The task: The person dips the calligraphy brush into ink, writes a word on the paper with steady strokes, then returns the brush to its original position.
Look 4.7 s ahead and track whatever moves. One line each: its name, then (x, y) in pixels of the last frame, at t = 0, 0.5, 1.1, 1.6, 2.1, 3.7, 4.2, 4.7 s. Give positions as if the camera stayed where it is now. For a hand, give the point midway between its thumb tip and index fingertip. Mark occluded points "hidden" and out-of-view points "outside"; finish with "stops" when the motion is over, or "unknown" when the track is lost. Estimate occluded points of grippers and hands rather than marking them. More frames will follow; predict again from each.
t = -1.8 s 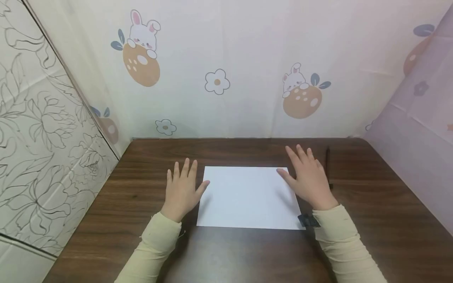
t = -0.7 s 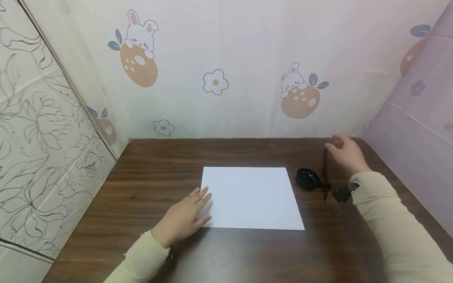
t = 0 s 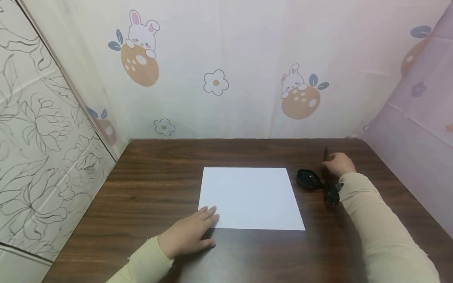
dark calligraphy brush: (326, 173) (325, 173) (327, 163) (329, 144) (327, 130) (308, 141) (318, 135) (316, 125)
right hand: (336, 161) (335, 166) (337, 155) (338, 135) (334, 125) (313, 141) (324, 134) (322, 125)

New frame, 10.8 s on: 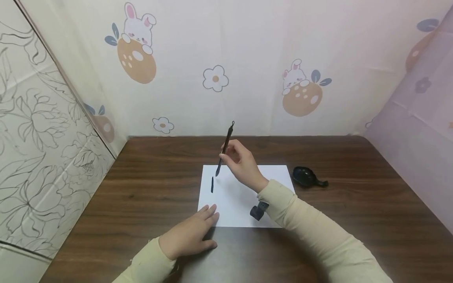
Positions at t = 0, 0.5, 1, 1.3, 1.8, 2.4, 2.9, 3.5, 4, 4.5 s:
dark calligraphy brush: (224, 150) (222, 152) (221, 157) (221, 158) (224, 160) (227, 162) (230, 153) (227, 152) (224, 154) (222, 151)
right hand: (226, 154) (225, 156) (223, 160) (224, 161) (226, 164) (229, 167) (233, 156) (230, 154) (226, 155) (225, 153)

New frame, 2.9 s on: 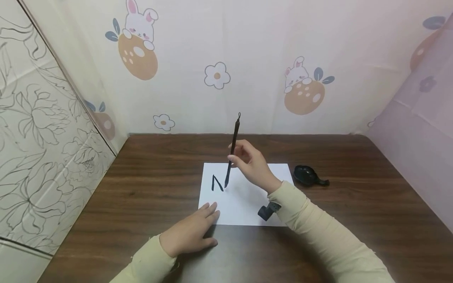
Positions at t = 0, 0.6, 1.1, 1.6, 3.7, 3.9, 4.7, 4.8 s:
right hand: (235, 154) (231, 152) (228, 153) (227, 151) (235, 161) (236, 162) (239, 162) (240, 161)

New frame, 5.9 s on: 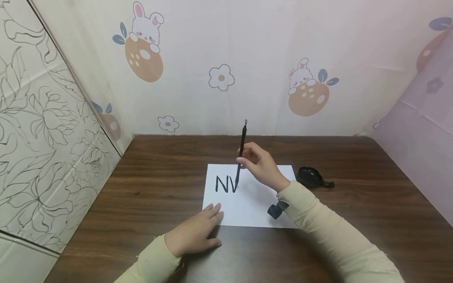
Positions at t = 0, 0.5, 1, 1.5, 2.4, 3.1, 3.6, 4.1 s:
dark calligraphy brush: (241, 155) (241, 153) (243, 149) (248, 146) (244, 153) (243, 159) (243, 161) (256, 145)
right hand: (244, 158) (245, 154) (248, 151) (252, 150) (249, 157) (248, 163) (248, 165) (260, 149)

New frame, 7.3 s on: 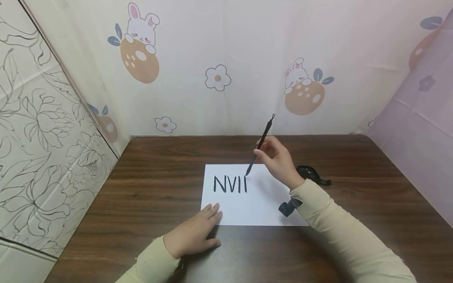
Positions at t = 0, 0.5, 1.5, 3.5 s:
dark calligraphy brush: (260, 145) (260, 149) (250, 157) (270, 147)
right hand: (263, 149) (263, 152) (254, 161) (274, 150)

